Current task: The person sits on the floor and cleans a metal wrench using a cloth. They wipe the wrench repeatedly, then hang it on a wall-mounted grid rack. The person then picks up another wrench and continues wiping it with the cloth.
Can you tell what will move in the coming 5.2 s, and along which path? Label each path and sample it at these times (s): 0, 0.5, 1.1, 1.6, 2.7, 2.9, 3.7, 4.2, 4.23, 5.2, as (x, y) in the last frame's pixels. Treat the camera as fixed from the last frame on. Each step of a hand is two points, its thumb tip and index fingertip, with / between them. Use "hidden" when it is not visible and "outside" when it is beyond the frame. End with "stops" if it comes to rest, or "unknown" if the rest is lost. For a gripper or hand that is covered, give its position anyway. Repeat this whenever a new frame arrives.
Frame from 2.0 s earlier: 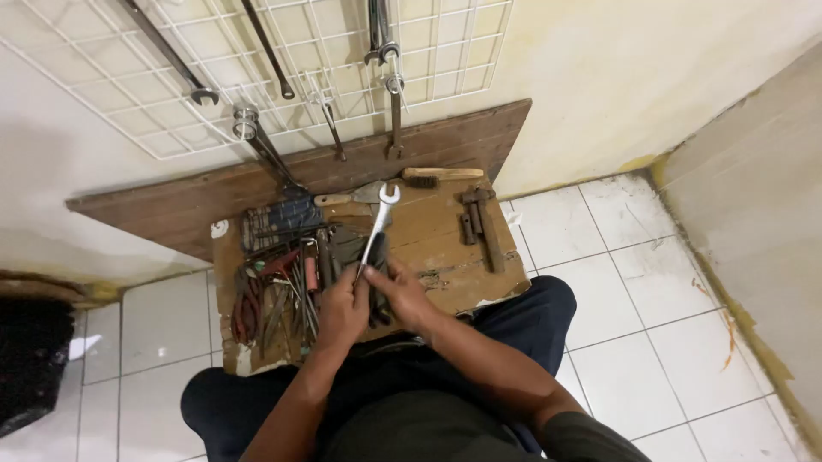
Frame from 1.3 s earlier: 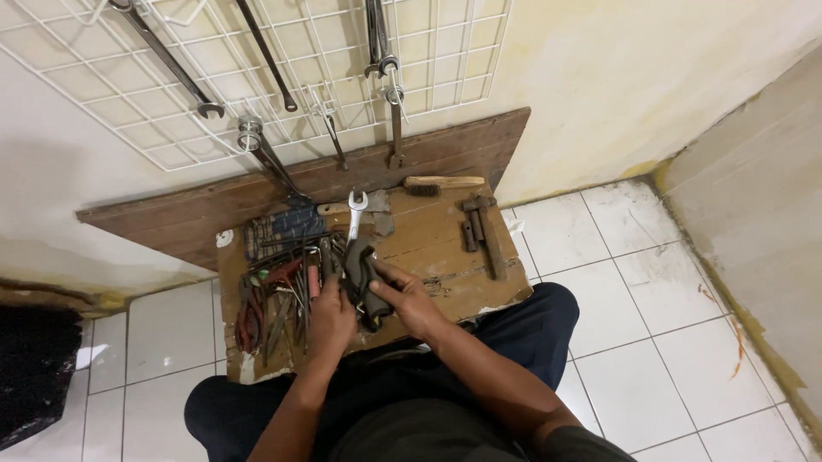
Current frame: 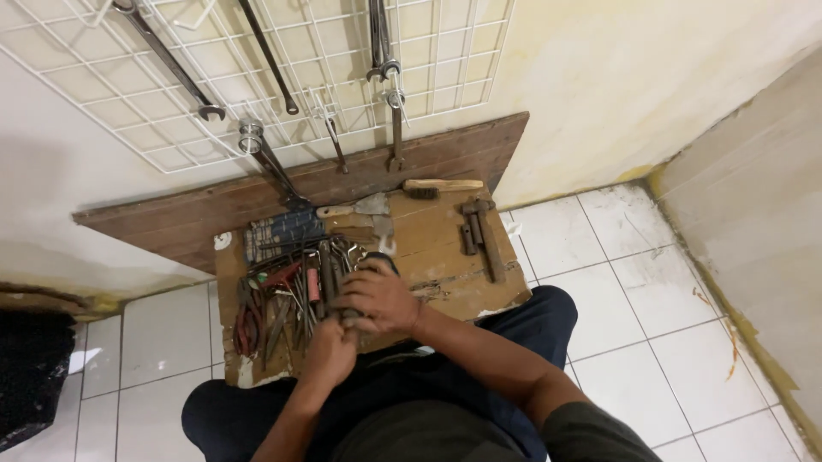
large silver combination wrench: (358, 295) (365, 309) (367, 289) (363, 312) (361, 240) (354, 264) (335, 246) (365, 261) (364, 262) (339, 258)
dark gray and yellow cloth: (374, 272) (429, 238) (397, 239) (385, 262) (376, 274) (376, 285) (383, 255) (375, 237) (374, 238) (387, 232)
left hand: (357, 328)/(358, 332) (345, 346)/(356, 345) (359, 322)/(368, 324) (356, 332)/(363, 337) (354, 290)/(353, 292) (333, 263)/(335, 242) (336, 283)/(335, 274) (359, 312)/(358, 296) (356, 311)/(356, 297) (337, 298)/(348, 308)
right hand: (345, 320)/(336, 302) (422, 210)/(417, 236) (407, 213)/(396, 218) (360, 291)/(365, 286) (359, 255)/(359, 244) (354, 278)/(352, 268) (401, 217)/(384, 233) (376, 202)/(380, 211) (376, 200)/(380, 208) (397, 183)/(384, 207)

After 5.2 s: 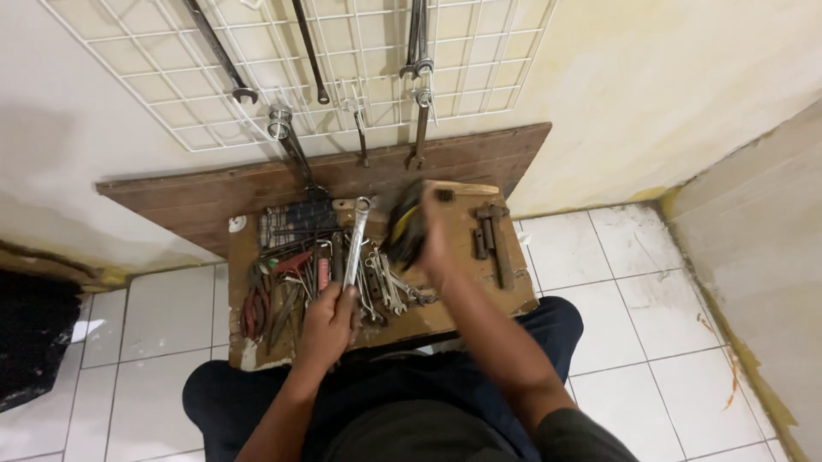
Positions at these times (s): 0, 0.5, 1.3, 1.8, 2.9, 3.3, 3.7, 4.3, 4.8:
large silver combination wrench: (355, 253) (374, 256) (302, 244) (324, 244) (274, 151) (176, 22) outside (178, 22) outside
dark gray and yellow cloth: (405, 231) (387, 237) (440, 241) (407, 257) stops
left hand: (350, 293)/(359, 304) (368, 292)/(376, 298) (316, 273)/(327, 273) (320, 272)/(336, 272) (78, 39)/(79, 27) outside outside outside outside
right hand: (421, 183)/(402, 206) (371, 207)/(371, 219) (424, 221)/(441, 218) (376, 243)/(359, 244) (270, 146)/(243, 146) outside outside outside/(134, 2) outside

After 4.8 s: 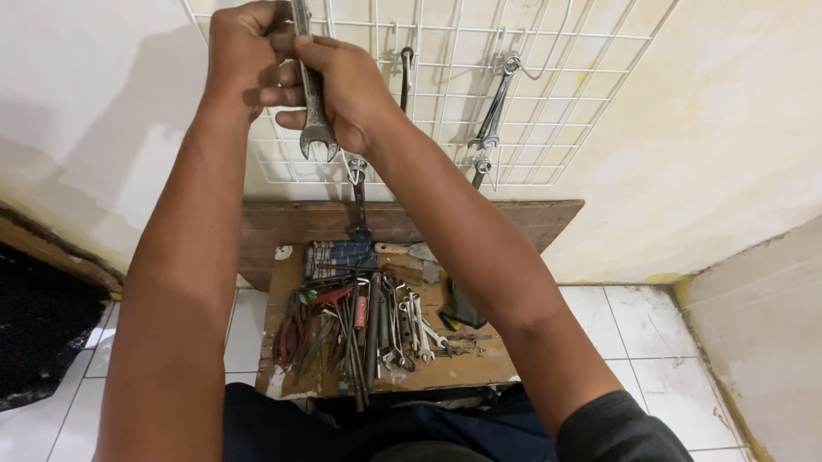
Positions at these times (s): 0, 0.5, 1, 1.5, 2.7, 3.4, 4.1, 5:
large silver combination wrench: (310, 67) (306, 118) (303, 132) (331, 86) stops
left hand: (283, 27)/(301, 23) (280, 6)/(291, 7) (292, 37)/(297, 43) (308, 56)/(305, 46) (294, 121)/(277, 89) (341, 331)/(339, 323) (380, 357)/(374, 347) (378, 102)/(378, 87)
right hand: (305, 39)/(280, 43) (301, 111)/(281, 110) (303, 159)/(301, 141) (384, 282)/(368, 266) (467, 341)/(468, 332) (449, 344)/(453, 336) (431, 346)/(433, 332) (436, 207)/(434, 196)

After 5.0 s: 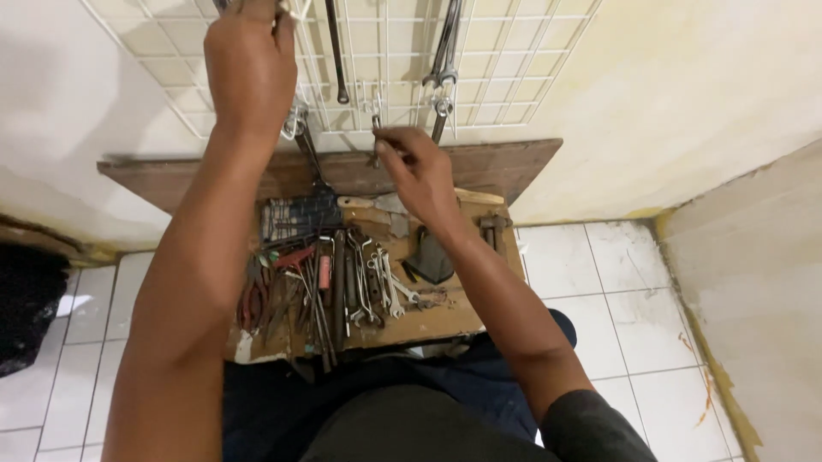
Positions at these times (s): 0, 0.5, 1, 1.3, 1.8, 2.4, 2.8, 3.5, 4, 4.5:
dark double ring wrench: (335, 45) (331, 32) (327, 35) (314, 45) (289, 91) (416, 177) (400, 195) (414, 193) (412, 197) (391, 161)
left hand: (290, 19)/outside outside outside outside outside outside outside (336, 50)/(327, 53) (355, 110)/(359, 94) (381, 127)/(381, 116)
right hand: (380, 148)/(379, 136) (332, 32)/(343, 20) (320, 7)/(321, 17) (313, 22)/(310, 33) (287, 73)/(288, 87) (419, 138)/(405, 139) (399, 164)/(387, 166) (419, 158)/(406, 160) (412, 157)/(403, 167) (381, 118)/(378, 127)

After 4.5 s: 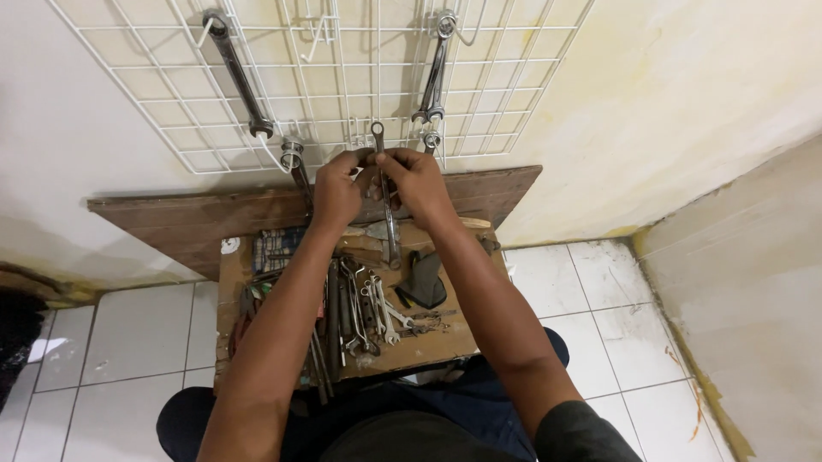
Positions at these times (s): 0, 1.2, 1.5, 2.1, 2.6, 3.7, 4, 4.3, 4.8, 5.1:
dark gray and yellow cloth: (421, 281) (421, 281) (421, 281) (421, 281) (421, 281) (440, 283) (452, 298) (456, 299) stops
dark double ring wrench: (385, 195) (397, 206) (391, 218) (373, 223) (370, 196) stops
silver double ring wrench: (352, 307) (352, 307) (352, 307) (352, 307) (352, 307) (352, 307) (352, 307) (370, 312) (368, 284) (348, 313)
left hand: (376, 165)/(376, 155) (380, 169)/(378, 163) (363, 166)/(367, 155) (373, 159)/(375, 152) (373, 160)/(374, 153) (343, 325)/(337, 326) (361, 303)/(350, 308) (356, 295)/(350, 298) (339, 273)/(339, 275) (323, 295)/(321, 291)
right hand: (377, 157)/(374, 166) (383, 166)/(386, 171) (379, 191)/(382, 194) (373, 200)/(373, 203) (376, 192)/(377, 179) (438, 291)/(445, 284) (449, 310)/(456, 300) (442, 320)/(456, 298) (449, 316)/(448, 293) (461, 306)/(460, 294)

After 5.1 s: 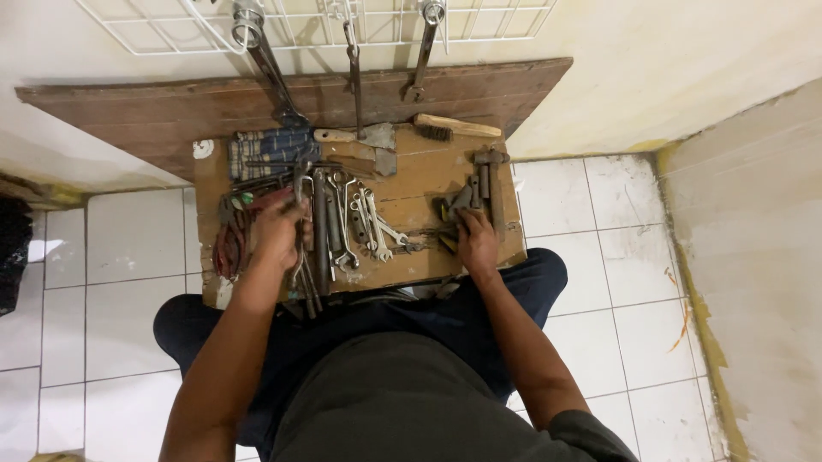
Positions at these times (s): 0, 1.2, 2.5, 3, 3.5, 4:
dark gray and yellow cloth: (456, 216) (434, 210) (453, 223) stops
silver double ring wrench: (299, 225) (334, 228) (271, 232) (282, 225) (376, 222) (396, 248)
small gray-brown sandpaper piece: (385, 162) (385, 162) (383, 167) (412, 171) (412, 227) (399, 197)
left hand: (304, 204)/(302, 200) (345, 233)/(343, 215) (274, 268)/(287, 259) (287, 268)/(290, 256) (345, 264)/(349, 253) (346, 266)/(353, 253)
right hand: (458, 224)/(458, 210) (459, 203)/(449, 194) (384, 196)/(389, 173) (408, 172)/(412, 166) (403, 232)/(401, 228) (392, 226)/(369, 201)

